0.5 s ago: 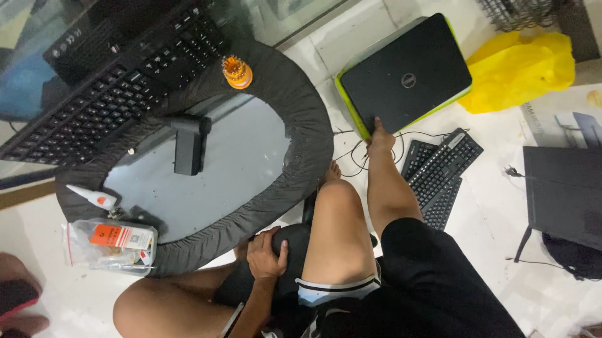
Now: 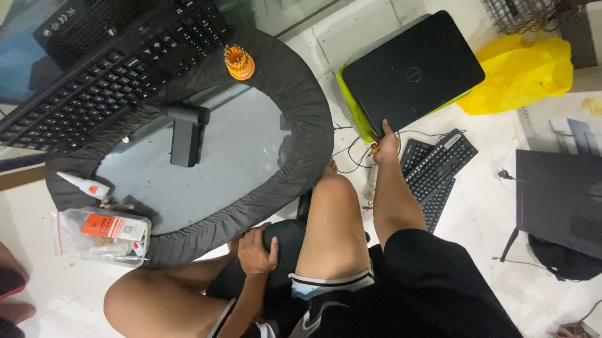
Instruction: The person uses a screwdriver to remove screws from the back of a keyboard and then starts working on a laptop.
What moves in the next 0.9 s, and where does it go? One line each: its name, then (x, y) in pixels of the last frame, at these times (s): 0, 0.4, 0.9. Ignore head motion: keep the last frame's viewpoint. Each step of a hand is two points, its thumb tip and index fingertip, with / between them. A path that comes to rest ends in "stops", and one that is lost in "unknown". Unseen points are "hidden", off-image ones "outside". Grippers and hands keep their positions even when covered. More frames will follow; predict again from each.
black Dell laptop: (413, 72) (421, 73) (430, 148)
small red and yellow screwdriver: (373, 148) (404, 139) (432, 225)
right hand: (383, 120)/(384, 126) (414, 113)/(413, 119) (447, 197)/(454, 199)

